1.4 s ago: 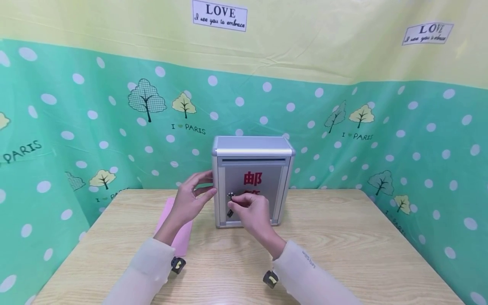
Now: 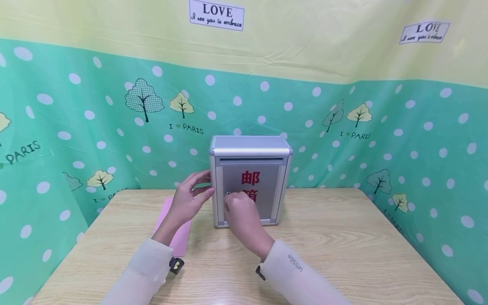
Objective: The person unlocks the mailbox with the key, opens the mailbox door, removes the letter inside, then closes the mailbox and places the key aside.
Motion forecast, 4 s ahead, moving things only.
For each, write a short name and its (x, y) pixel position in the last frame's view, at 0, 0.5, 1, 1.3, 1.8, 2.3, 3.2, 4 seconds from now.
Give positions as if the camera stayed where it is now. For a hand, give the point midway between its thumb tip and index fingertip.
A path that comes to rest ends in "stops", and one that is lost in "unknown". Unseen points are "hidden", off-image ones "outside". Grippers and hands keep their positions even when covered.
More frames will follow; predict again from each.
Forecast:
bunch of black-headed keys: (227, 199) (227, 197) (227, 197) (227, 197) (226, 197) (226, 200) (228, 215) (229, 236)
right hand: (221, 205) (221, 206) (221, 206) (221, 206) (221, 206) (220, 207) (218, 216) (223, 233)

